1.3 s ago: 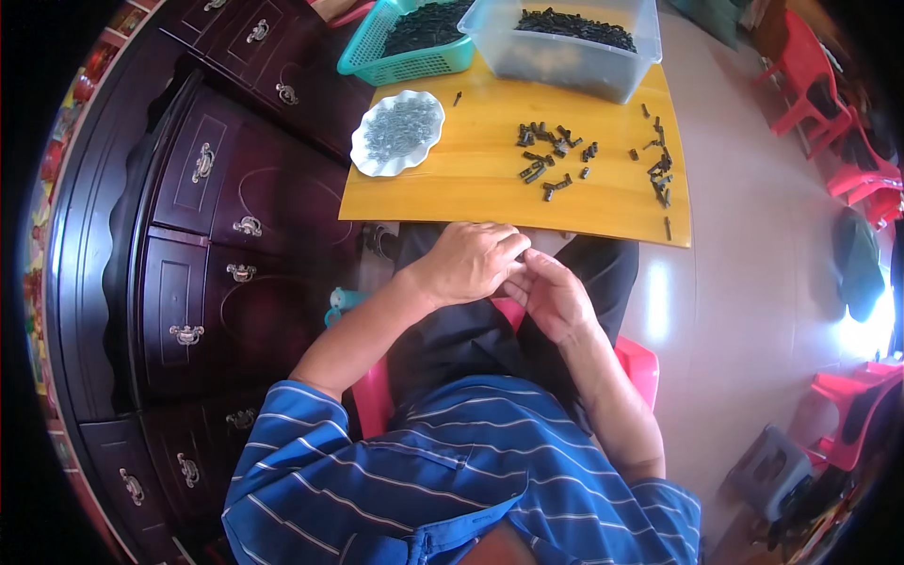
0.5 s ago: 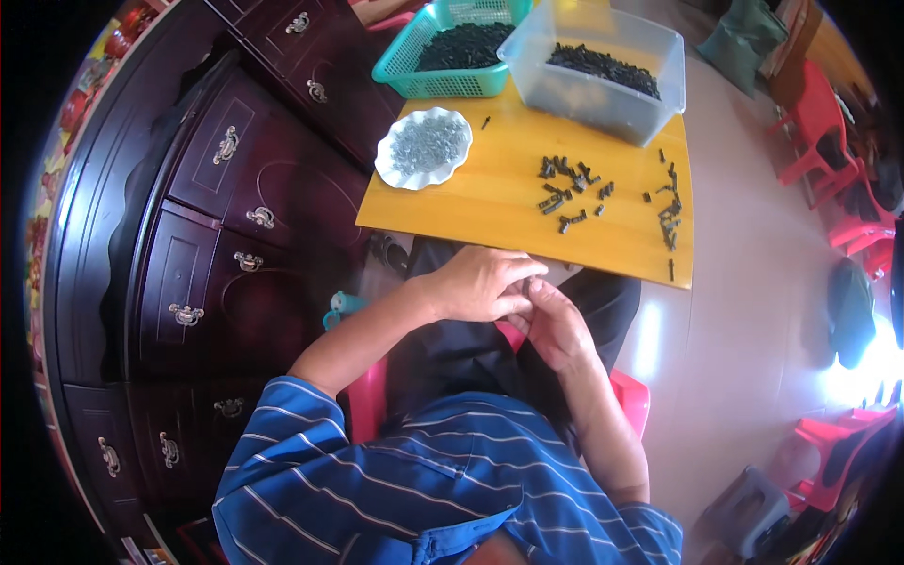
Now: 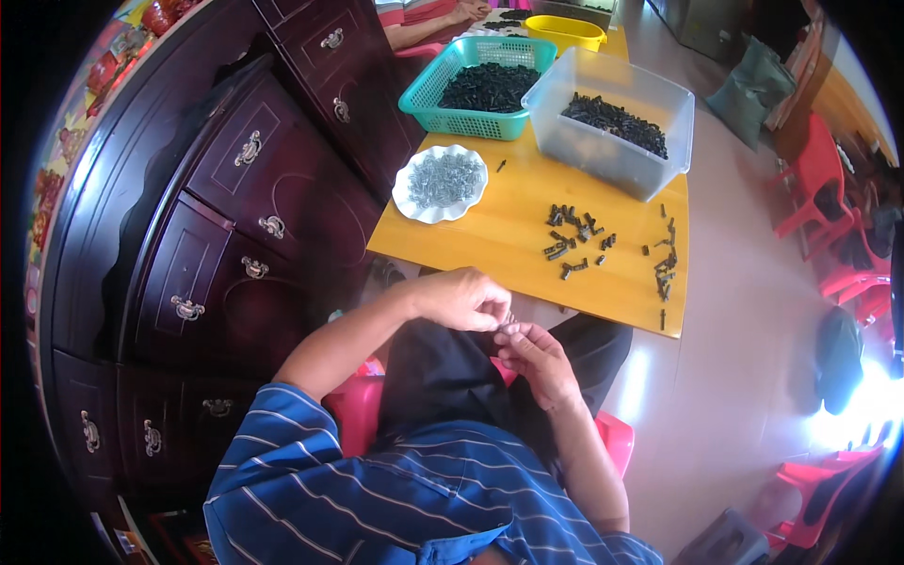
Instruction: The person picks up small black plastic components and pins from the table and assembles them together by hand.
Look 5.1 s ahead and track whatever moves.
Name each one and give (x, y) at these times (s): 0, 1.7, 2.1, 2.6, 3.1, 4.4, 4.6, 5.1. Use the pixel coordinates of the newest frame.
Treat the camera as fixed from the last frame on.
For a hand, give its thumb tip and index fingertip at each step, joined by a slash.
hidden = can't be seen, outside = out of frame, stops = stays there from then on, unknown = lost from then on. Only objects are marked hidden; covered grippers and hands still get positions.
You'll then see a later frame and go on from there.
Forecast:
handful of black plastic assemblies: (565, 257) (565, 257) (565, 257) hidden hidden (536, 318) stops
left hand: (496, 314)/(499, 311) (555, 346)/(546, 370) (541, 269)/(547, 247) (571, 286)/(582, 258) (561, 318)/(574, 290) (557, 283)/(564, 247) (552, 288)/(561, 253) (563, 281)/(576, 244)
right hand: (516, 329)/(507, 329) (502, 408)/(492, 421) (559, 316)/(538, 312) (580, 314)/(548, 304) (578, 306)/(556, 294) (551, 300)/(538, 290) (548, 297)/(531, 287) (543, 298)/(526, 287)

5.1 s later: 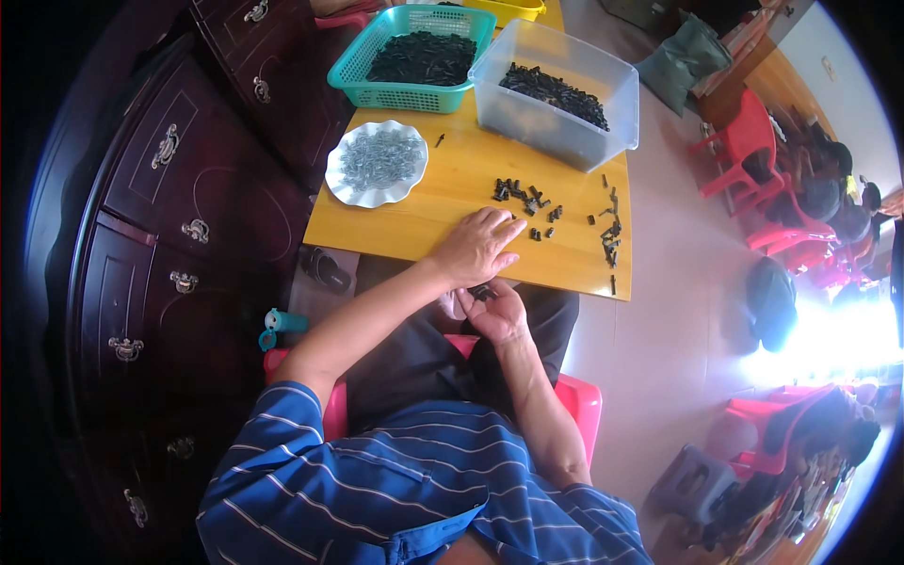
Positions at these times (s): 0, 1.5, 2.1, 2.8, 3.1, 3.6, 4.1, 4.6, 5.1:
handful of black plastic assemblies: (482, 292) (410, 284) (425, 301) (444, 321) (458, 311) (617, 97) hidden hidden hidden
left hand: (513, 255)/(525, 218) (406, 219)/(406, 219) (411, 225)/(412, 225) (409, 228)/(412, 226) (412, 230)/(414, 228) (412, 231)/(413, 229) (411, 236)/(413, 232) (427, 238)/(429, 232) (502, 216)/(507, 205)
right hand: (489, 272)/(472, 263) (410, 259)/(396, 263) (428, 264)/(423, 280) (440, 295)/(437, 309) (459, 278)/(452, 297) (634, 80)/(604, 74) (635, 58)/(615, 70) (526, 259)/(497, 262) (457, 352)/(450, 339)

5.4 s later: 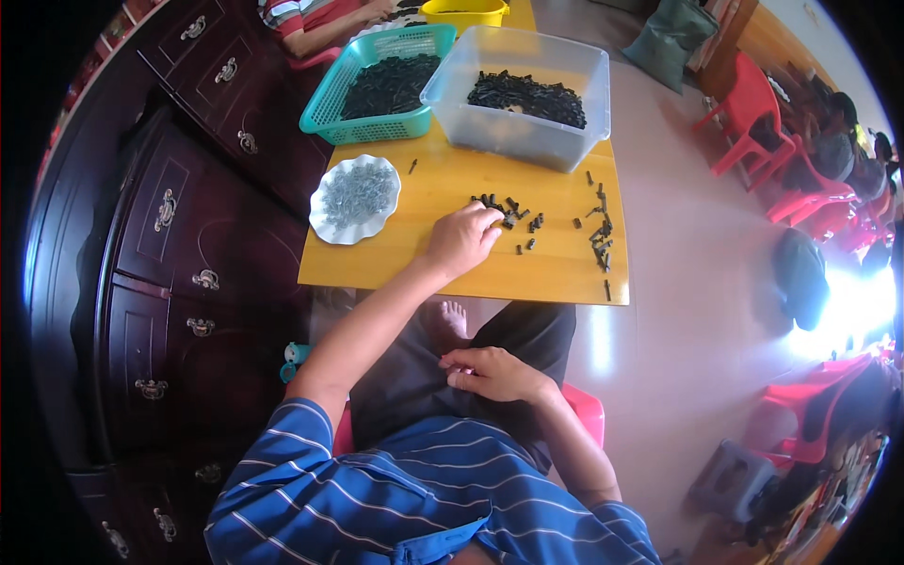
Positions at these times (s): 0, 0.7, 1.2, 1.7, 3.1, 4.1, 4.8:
small black plastic sleeve: (531, 243) hidden hidden (497, 296) (497, 296) (499, 296) (492, 298)
left hand: (496, 227)/(500, 215) (535, 242)/(529, 234) (493, 293)/(493, 287) (501, 238)/(501, 226) (509, 227)/(513, 223) (489, 264)/(486, 262) (482, 302)/(481, 294)
right hand: (452, 376)/(446, 361) (462, 353)/(464, 341) (512, 291)/(500, 294) (513, 290)/(505, 295) (512, 291)/(504, 293) (513, 291)/(506, 291) (504, 293)/(499, 291)

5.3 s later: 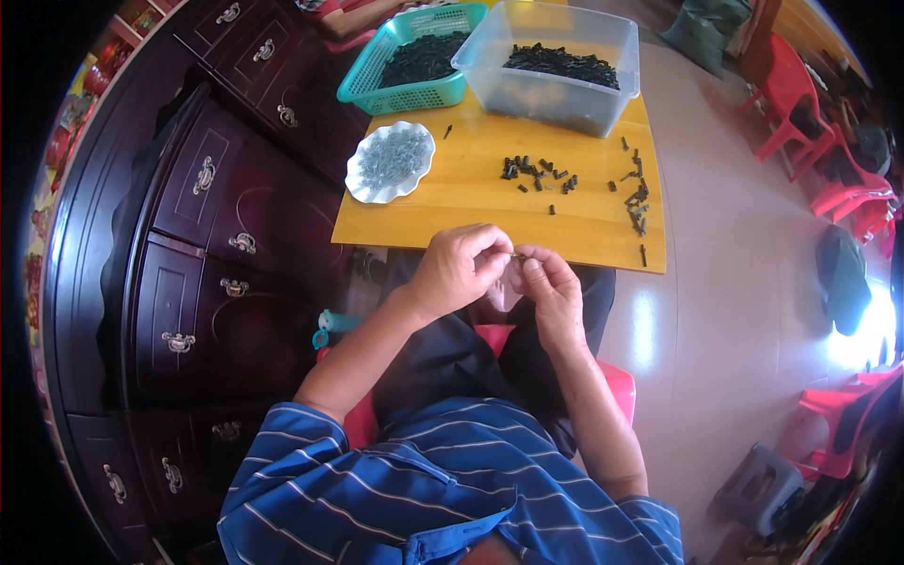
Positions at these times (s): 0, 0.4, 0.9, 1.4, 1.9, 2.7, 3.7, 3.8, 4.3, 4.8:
small black plastic sleeve: (521, 257) (517, 259) (517, 260) (525, 255) (522, 259) (514, 262) (514, 263) (514, 262) (506, 257) (497, 251)
left hand: (502, 251)/(502, 248) (501, 251)/(503, 245) (505, 252)/(506, 246) (516, 212)/(519, 204) (516, 187)/(517, 183) (504, 250)/(506, 247) (510, 269)/(521, 249) (509, 271)/(522, 241) (510, 278)/(514, 255) (500, 262)/(499, 240)
right hand: (530, 256)/(522, 246) (523, 259)/(518, 255) (526, 257)/(519, 254) (534, 255)/(528, 250) (527, 260)/(522, 253) (523, 263)/(518, 256) (522, 265)/(512, 265) (523, 263)/(513, 264) (528, 264)/(513, 263) (537, 258)/(515, 256)

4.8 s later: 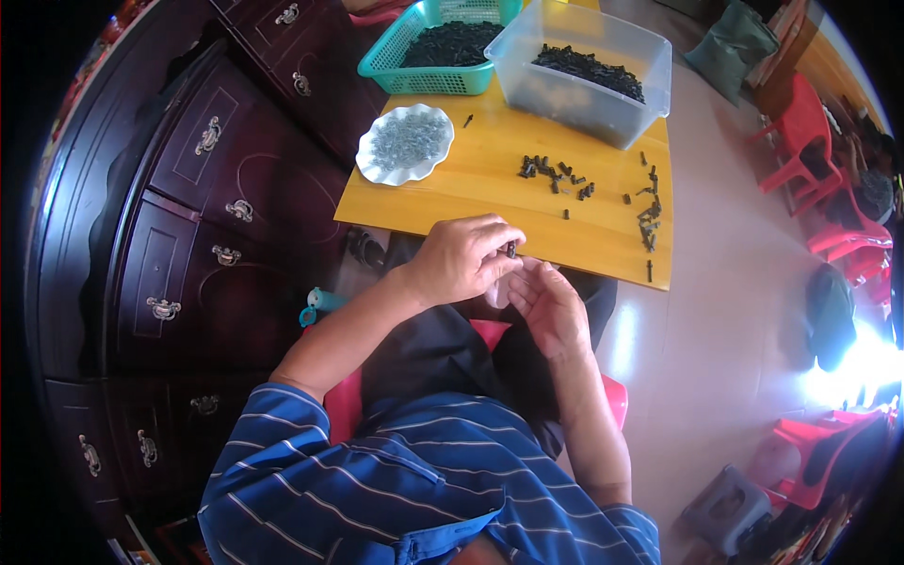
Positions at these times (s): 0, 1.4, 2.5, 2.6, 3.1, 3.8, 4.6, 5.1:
small black plastic sleeve: hidden hidden hidden hidden (545, 266) (535, 271) (522, 276) (515, 277)
left hand: (512, 261)/(515, 239) (563, 220)/(569, 201) (539, 205)/(535, 201) (534, 223)/(528, 219) (544, 248)/(552, 245) (561, 178)/(561, 172) (510, 213)/(509, 215) (497, 255)/(501, 251)
right hand: (548, 262)/(525, 257) outside (497, 293)/(494, 295) (524, 270)/(513, 269) (558, 262)/(549, 261) (535, 264)/(526, 266) (532, 268)/(525, 261) (522, 275)/(515, 262)

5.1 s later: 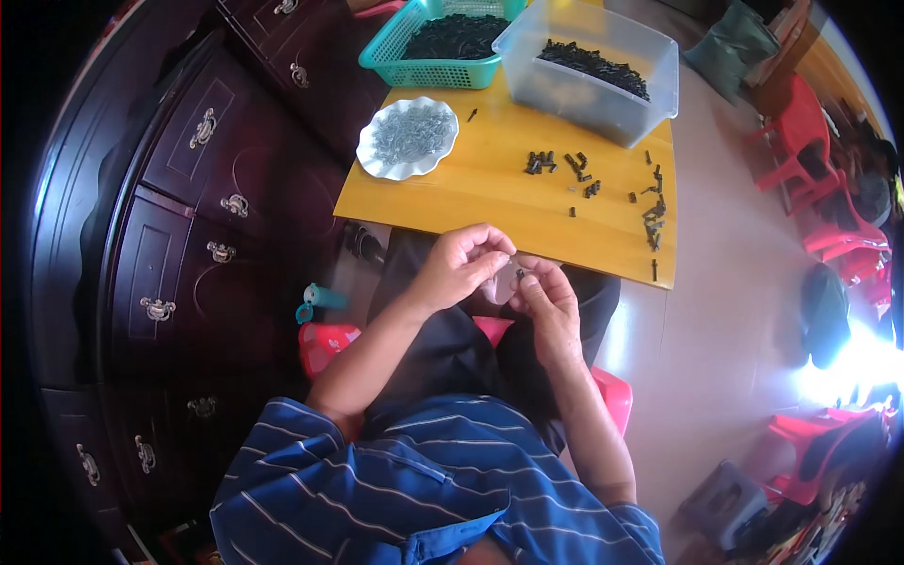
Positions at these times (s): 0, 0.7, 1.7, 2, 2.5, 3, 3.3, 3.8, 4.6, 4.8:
short black plastic cap: (572, 212) (572, 212) hidden hidden (524, 265) (520, 273) hidden hidden hidden hidden
left hand: (503, 252)/(507, 248) (514, 264)/(519, 258) (561, 215)/(564, 211) (524, 218)/(527, 217) (514, 258)/(518, 253) (514, 264)/(516, 261) (512, 267)/(517, 261) (512, 283)/(525, 256) (513, 281)/(519, 265) (514, 280)/(519, 262)

